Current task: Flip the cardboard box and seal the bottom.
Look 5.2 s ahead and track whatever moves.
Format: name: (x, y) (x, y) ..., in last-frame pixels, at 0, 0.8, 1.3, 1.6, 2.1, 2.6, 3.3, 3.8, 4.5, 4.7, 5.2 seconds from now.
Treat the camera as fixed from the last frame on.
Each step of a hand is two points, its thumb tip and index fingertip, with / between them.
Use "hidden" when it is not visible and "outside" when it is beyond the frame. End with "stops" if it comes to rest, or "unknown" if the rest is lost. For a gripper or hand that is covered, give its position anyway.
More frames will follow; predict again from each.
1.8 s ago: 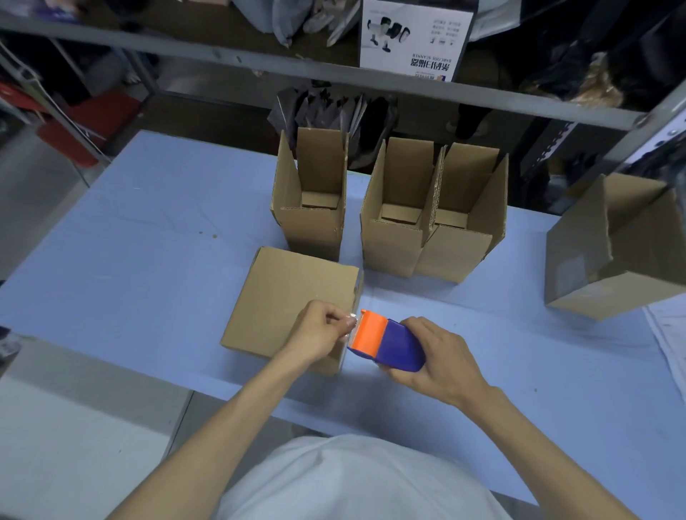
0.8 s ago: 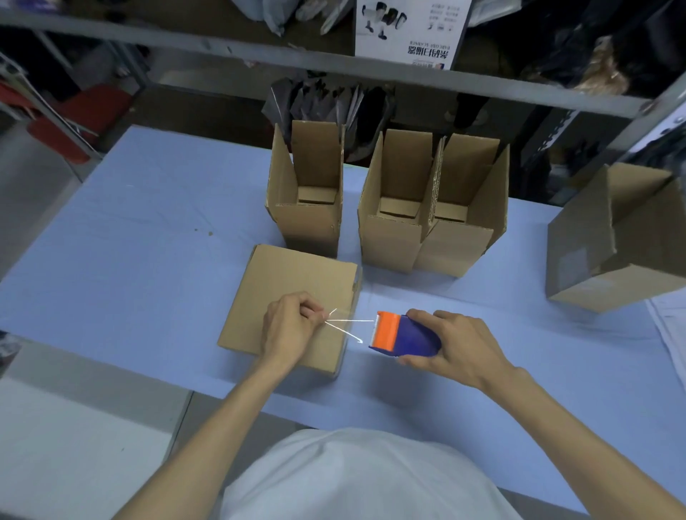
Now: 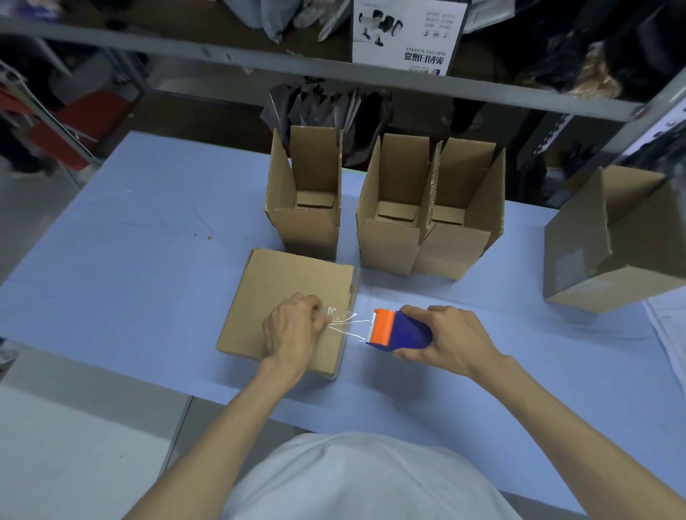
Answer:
orange and blue tape dispenser: (400, 331) (374, 327) (387, 322) (402, 319) (406, 328) (402, 334) (415, 331) (407, 315) (402, 315) (395, 314) (362, 313)
left hand: (327, 309)/(319, 308) (340, 327)/(352, 323) (330, 329)/(347, 320) (337, 308)/(351, 300) (363, 309)/(378, 313) (360, 314)/(363, 318) (310, 303)/(310, 306) (312, 294)/(299, 277) (322, 296)/(290, 271) (322, 300)/(329, 276) (334, 308)/(342, 294)
right hand: (393, 350)/(400, 308) (376, 340)/(391, 320) (382, 338)/(394, 313) (390, 344)/(402, 291) (391, 360)/(402, 293) (389, 366)/(399, 303) (410, 357)/(415, 308) (403, 336)/(406, 295) (397, 332)/(401, 291) (390, 332)/(394, 291) (371, 318)/(374, 304)

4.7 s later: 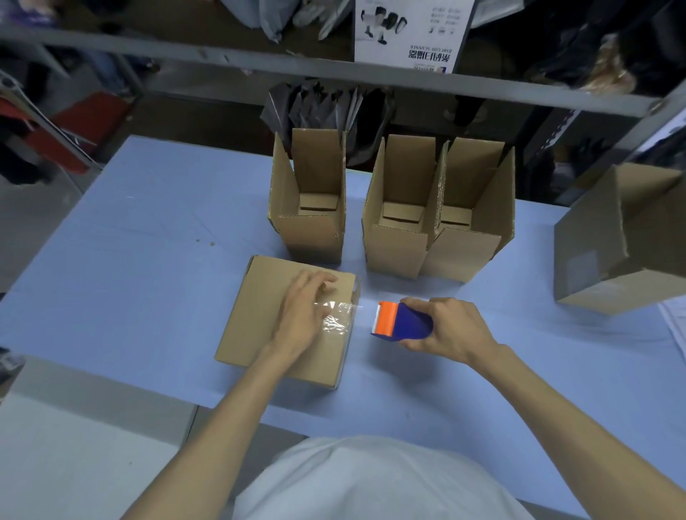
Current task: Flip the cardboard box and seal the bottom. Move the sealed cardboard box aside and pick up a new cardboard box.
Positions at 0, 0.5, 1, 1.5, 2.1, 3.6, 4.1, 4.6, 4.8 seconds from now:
orange and blue tape dispenser: (403, 322) (369, 321) (411, 310) (414, 321) (425, 327) stops
small brown cardboard box: (288, 319) (289, 319) (290, 319) (288, 321) (304, 326) (293, 330) (289, 329) (290, 327) (295, 326)
left hand: (328, 308)/(335, 283) (341, 316)/(348, 301) (342, 320)/(364, 308) (357, 282)/(352, 276) (284, 305)/(253, 311) (273, 293)/(218, 280) (273, 297)/(272, 289) (285, 301)/(271, 275) (289, 328)/(273, 280)
right hand: (398, 340)/(401, 297) (378, 326)/(381, 311) (416, 329)/(423, 283) (411, 343)/(404, 303) (314, 321)/(359, 267) (321, 282)/(345, 243) (298, 292)/(286, 286) (283, 297)/(290, 275) (307, 336)/(297, 278)

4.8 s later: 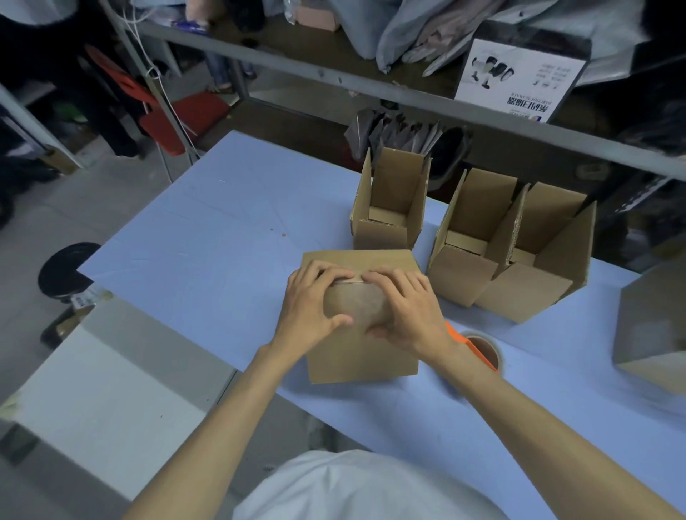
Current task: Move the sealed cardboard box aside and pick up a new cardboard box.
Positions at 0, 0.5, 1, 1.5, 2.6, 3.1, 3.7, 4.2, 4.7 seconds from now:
small brown cardboard box: (361, 317) (367, 313) (396, 326) (600, 378) (630, 281) (628, 286) stops
small brown cardboard box: (540, 254) (540, 254) (540, 254) (540, 254) (540, 254) (540, 254) (554, 264) (547, 323) (489, 344)
left hand: (354, 319)/(350, 272) (336, 272)/(348, 260) (369, 288)/(359, 294) (570, 347)/(584, 331) (630, 250)/(628, 237) (633, 243)/(628, 227) (577, 259)/(580, 260) (600, 241)/(615, 249) (525, 238)/(537, 212)
right hand: (366, 331)/(370, 276) (375, 337)/(389, 274) (436, 331)/(475, 279) (670, 428)/outside outside outside (600, 299)/(615, 254) (676, 264)/(656, 254) (553, 274)/(562, 283)

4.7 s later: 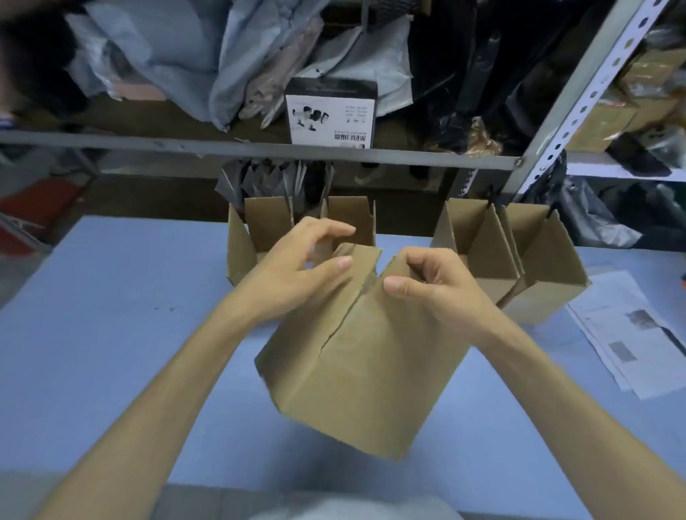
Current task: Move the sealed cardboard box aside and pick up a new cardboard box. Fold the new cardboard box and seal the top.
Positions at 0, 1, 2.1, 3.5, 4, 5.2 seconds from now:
orange and blue tape dispenser: (373, 361) (373, 361) (369, 356) (342, 368) (365, 372) (352, 367)
small brown cardboard box: (364, 354) (251, 406) (239, 375) stops
left hand: (351, 259)/(357, 233) (296, 338)/(292, 316) (295, 386)/(276, 332) (296, 363)/(309, 357) (266, 347)/(270, 348) (273, 349)/(255, 323)
right hand: (379, 281)/(386, 287) (306, 375)/(318, 381) (360, 374)/(374, 354) (343, 394)/(352, 353) (365, 397)/(373, 363) (353, 385)/(359, 357)

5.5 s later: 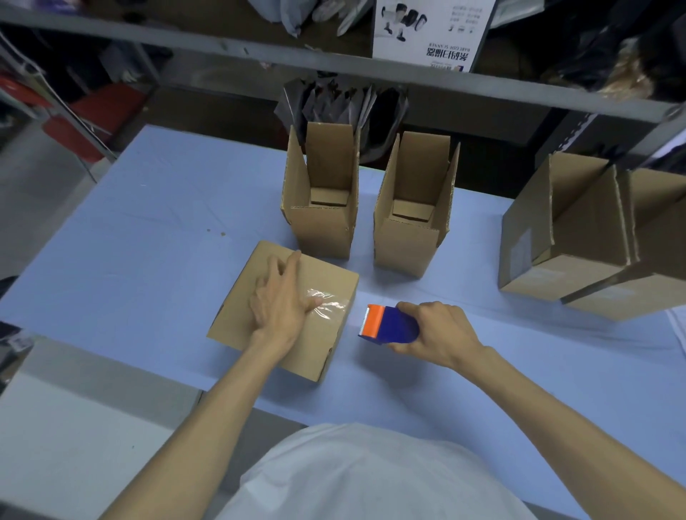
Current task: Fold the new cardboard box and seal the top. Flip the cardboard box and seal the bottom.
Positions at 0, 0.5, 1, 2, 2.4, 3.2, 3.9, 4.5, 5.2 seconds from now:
orange and blue tape dispenser: (390, 325) (377, 329) (403, 316) (388, 333) (401, 348) (385, 344) (361, 336) (389, 305) (419, 314)
left hand: (316, 293)/(297, 257) (324, 304)/(336, 290) (338, 306)/(358, 301) (345, 308)/(348, 312) (310, 312)/(316, 312) (311, 311)/(295, 288) (322, 328)/(323, 309) (316, 342)/(335, 340) (354, 280)/(340, 269)
right hand: (387, 343)/(398, 312) (379, 331)/(384, 320) (399, 336)/(411, 303) (381, 365)/(389, 307) (396, 373)/(403, 331) (383, 364)/(394, 336) (367, 353)/(379, 330) (396, 328)/(402, 289) (388, 341)/(407, 311)

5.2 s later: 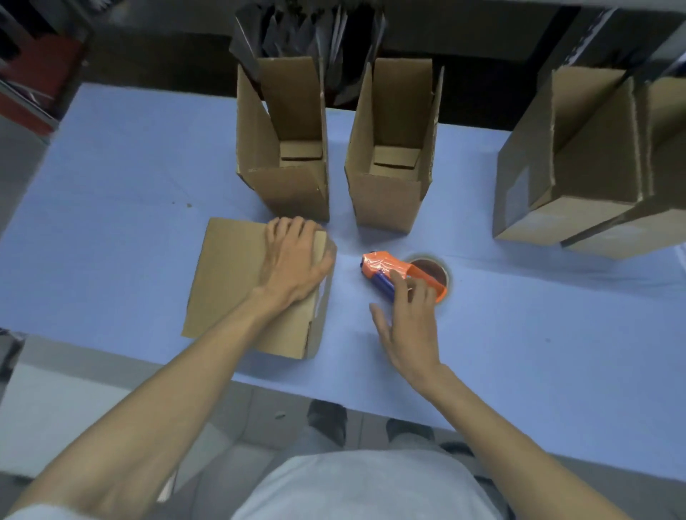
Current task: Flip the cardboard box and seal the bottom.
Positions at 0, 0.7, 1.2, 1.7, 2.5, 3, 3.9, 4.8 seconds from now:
orange and blue tape dispenser: (405, 277) (416, 296) stops
small brown cardboard box: (259, 287) (278, 306) (283, 304) (290, 311) (283, 303) (287, 291) (288, 297) (280, 310)
left hand: (329, 248)/(316, 234) (288, 319)/(218, 292) (267, 291)/(221, 281) (256, 281)/(222, 265) (275, 281)/(269, 267) (290, 306)/(265, 247) (269, 295)/(198, 231) (237, 296)/(208, 271)
right hand: (374, 307)/(393, 273) (291, 331)/(342, 217) (306, 272)/(352, 209) (289, 314)/(365, 215) (333, 276)/(287, 266) (307, 279)/(292, 243) (340, 294)/(334, 278) (318, 333)/(320, 214)

